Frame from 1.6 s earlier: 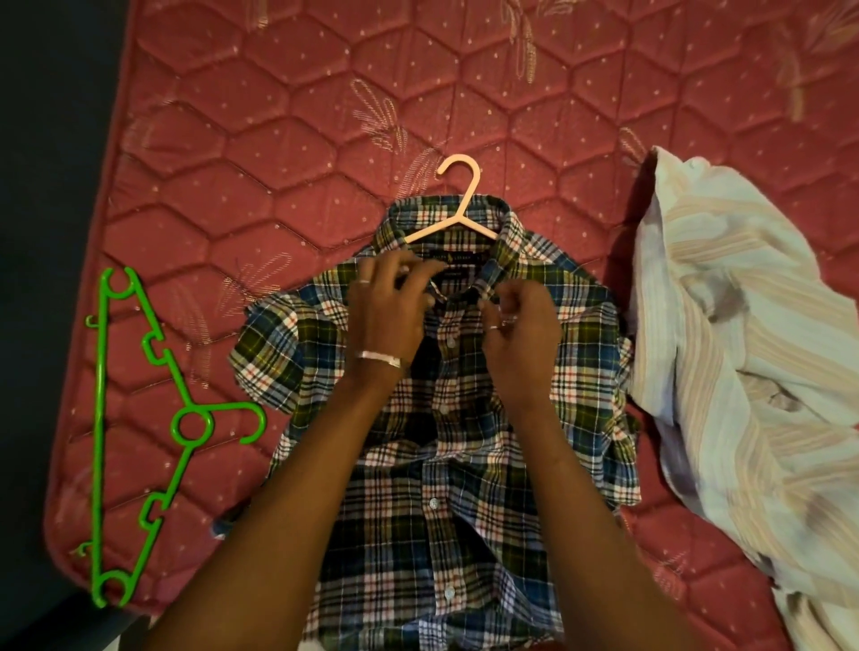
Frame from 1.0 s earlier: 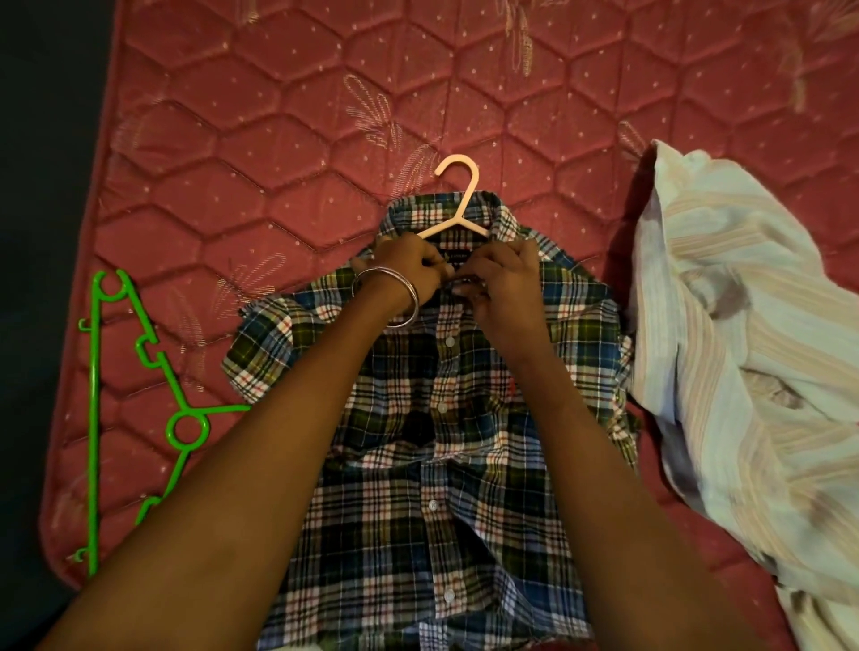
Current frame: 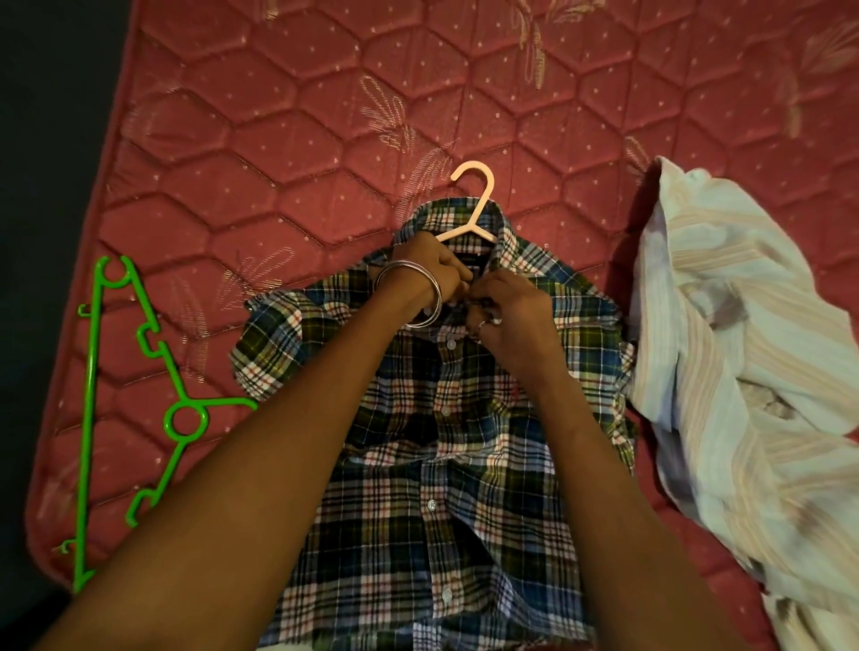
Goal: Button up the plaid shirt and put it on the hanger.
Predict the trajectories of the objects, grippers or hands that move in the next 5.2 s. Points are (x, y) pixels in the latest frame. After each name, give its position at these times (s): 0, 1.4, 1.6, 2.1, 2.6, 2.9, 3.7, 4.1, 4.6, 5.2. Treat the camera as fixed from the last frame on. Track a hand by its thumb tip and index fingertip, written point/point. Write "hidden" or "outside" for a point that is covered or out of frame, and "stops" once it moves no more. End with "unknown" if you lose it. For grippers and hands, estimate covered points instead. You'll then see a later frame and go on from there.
plaid shirt: (440, 443) (441, 444) (440, 442) (440, 443) (441, 441) (442, 439) (441, 444) (441, 441) (441, 421) (457, 452)
peach plastic hanger: (471, 226) (471, 226) (471, 226) (471, 226) (471, 226) (471, 226) (471, 226) (471, 226) (470, 221) (519, 160)
left hand: (457, 284)/(467, 281) (442, 286)/(452, 280) (456, 285)/(460, 272) (450, 300)/(455, 264) (447, 305)/(448, 265) (462, 300)/(452, 257) (460, 300)/(456, 259) (455, 297)/(451, 260) (387, 266)/(374, 228) (437, 245)/(445, 206)
right hand: (477, 313)/(472, 295) (467, 300)/(469, 291) (473, 299)/(473, 289) (466, 305)/(469, 289) (471, 300)/(465, 294) (471, 297)/(471, 292) (467, 292)/(473, 299) (452, 289)/(470, 292) (466, 207)/(495, 173) (517, 113)/(544, 94)

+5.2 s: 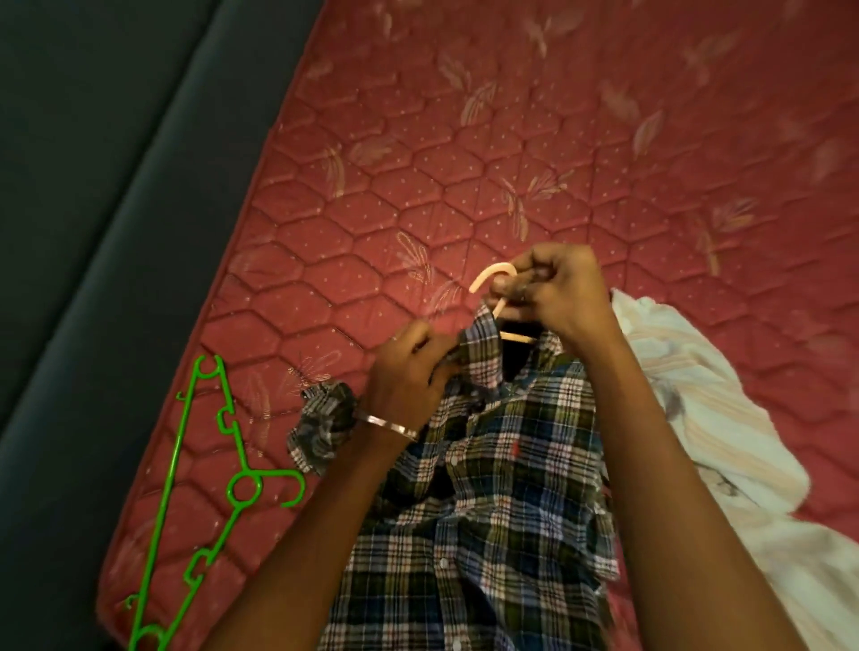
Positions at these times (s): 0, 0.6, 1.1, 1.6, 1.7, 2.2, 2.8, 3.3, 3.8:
plaid shirt: (463, 497) outside hidden hidden hidden hidden hidden hidden hidden
left hand: (450, 359)/(456, 336) (492, 253)/(459, 80) unknown

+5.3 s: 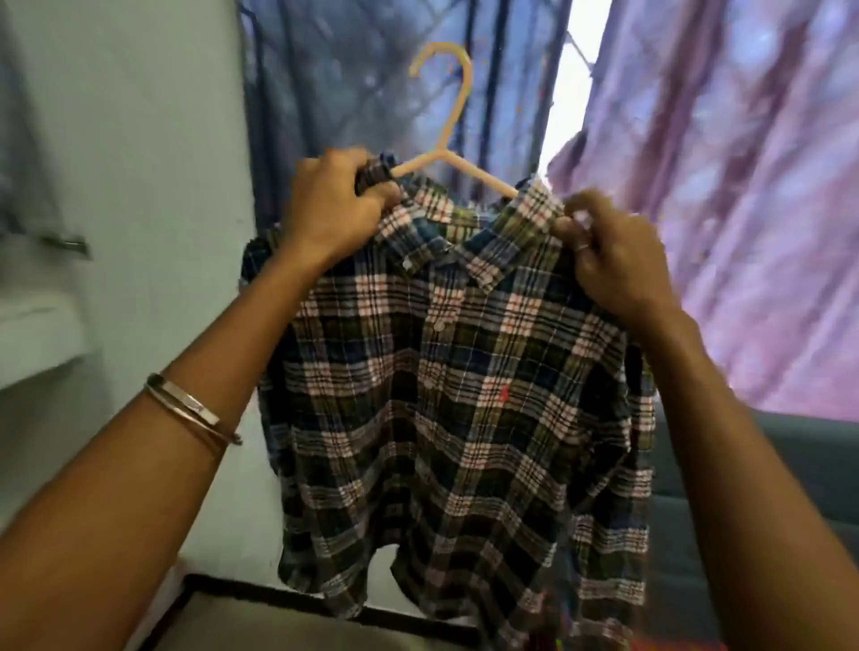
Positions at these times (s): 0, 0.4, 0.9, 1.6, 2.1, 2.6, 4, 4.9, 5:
plaid shirt: (450, 409) (186, 371) outside outside outside outside outside outside outside
peach plastic hanger: (442, 152) (89, 79) outside outside outside outside outside outside outside
left hand: (405, 183)/(383, 181) (47, 100)/(46, 124) outside outside outside outside outside outside outside
right hand: (564, 221)/(563, 216) (233, 247)/(255, 136) outside outside outside outside outside outside outside

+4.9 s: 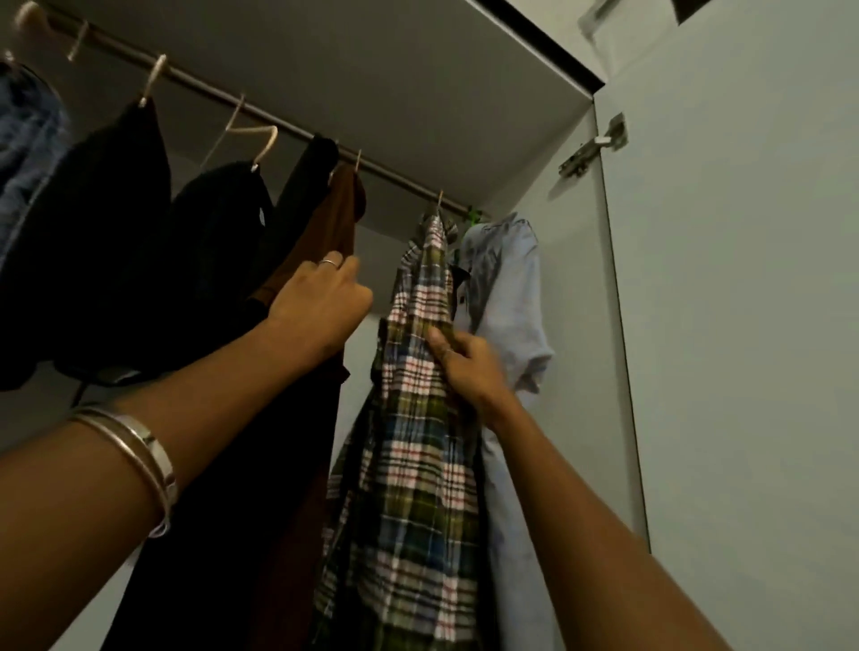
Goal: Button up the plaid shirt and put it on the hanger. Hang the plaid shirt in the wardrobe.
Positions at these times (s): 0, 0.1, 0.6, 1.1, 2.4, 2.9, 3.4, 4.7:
plaid shirt: (413, 443) (413, 446) (455, 468) (435, 515) hidden hidden hidden hidden
brown T-shirt: (309, 389) (306, 402) (319, 351) (319, 351) hidden hidden hidden hidden
long black garment: (215, 497) (217, 502) (190, 486) (190, 486) hidden hidden hidden hidden
left hand: (343, 307)/(355, 296) (350, 315)/(365, 300) (438, 369)/(442, 381) (478, 419)/(454, 420) unknown
right hand: (428, 332)/(423, 345) (480, 335)/(480, 355) (545, 389)/(563, 394) (611, 455)/(621, 457) unknown

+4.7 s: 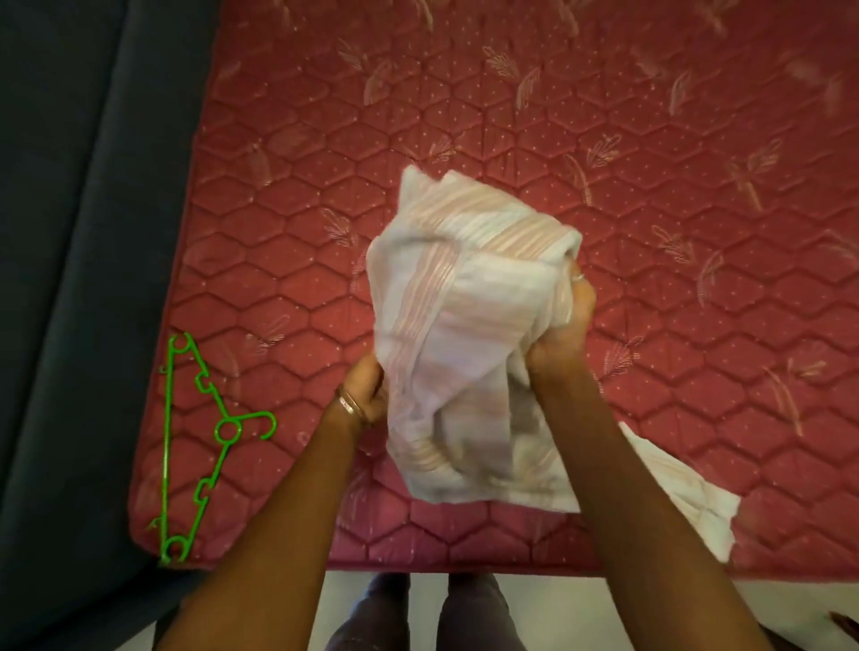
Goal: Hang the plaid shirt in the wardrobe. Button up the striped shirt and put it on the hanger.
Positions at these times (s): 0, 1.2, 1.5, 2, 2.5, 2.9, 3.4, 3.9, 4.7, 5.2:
pale striped shirt: (472, 342) (219, 605) (306, 566) (303, 586) outside (293, 347) (345, 281) (357, 291) (374, 343) (381, 354)
left hand: (397, 355)/(423, 367) (296, 378)/(249, 270) (143, 305)/(166, 300) outside outside (42, 108)/(22, 75) (286, 394)/(271, 402) (302, 431)/(303, 427) (390, 519)/(393, 495) (384, 459)/(387, 443)
right hand: (529, 245)/(515, 257) (51, 380)/(58, 192) (353, 243)/(292, 182) outside (679, 386)/(595, 377) outside (416, 352)/(432, 351) (450, 405)/(452, 392) (498, 499)/(491, 483) (448, 453)/(466, 432)

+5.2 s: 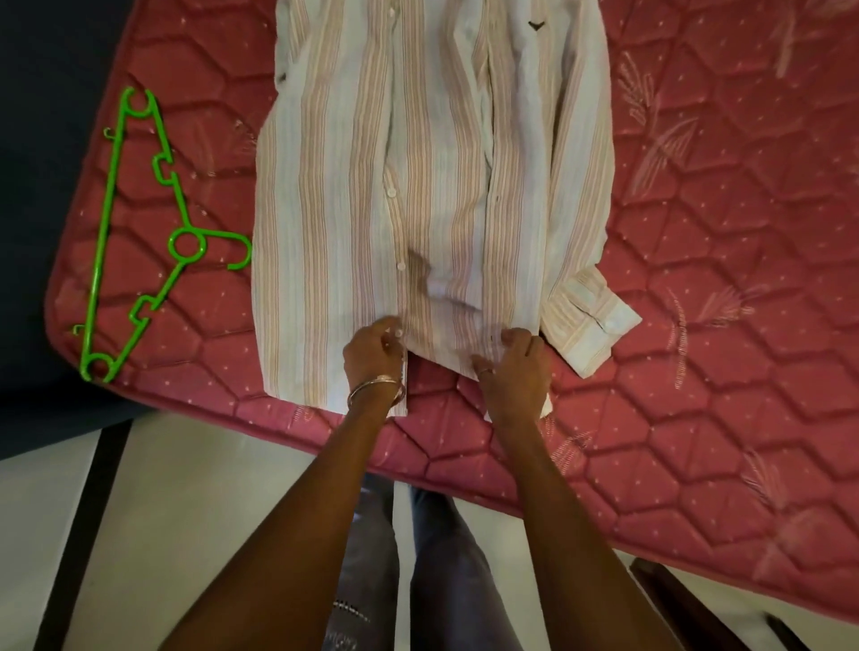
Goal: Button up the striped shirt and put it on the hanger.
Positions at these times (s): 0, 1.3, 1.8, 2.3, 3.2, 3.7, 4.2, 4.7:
pale striped shirt: (429, 188) (425, 204) (423, 204) (422, 208) (425, 216) (426, 216) (425, 219) (427, 223)
left hand: (387, 340)/(396, 322) (420, 335)/(422, 343) (411, 343)/(419, 346) (417, 334)/(419, 337) (419, 337)/(420, 339) (421, 330)/(423, 339) stops
right hand: (472, 358)/(501, 340) (442, 344)/(437, 330) (428, 350)/(429, 339) (426, 349)/(425, 340) (431, 356)/(426, 341) (429, 348)/(433, 339) (439, 342)/(437, 327) (436, 342)/(439, 327)

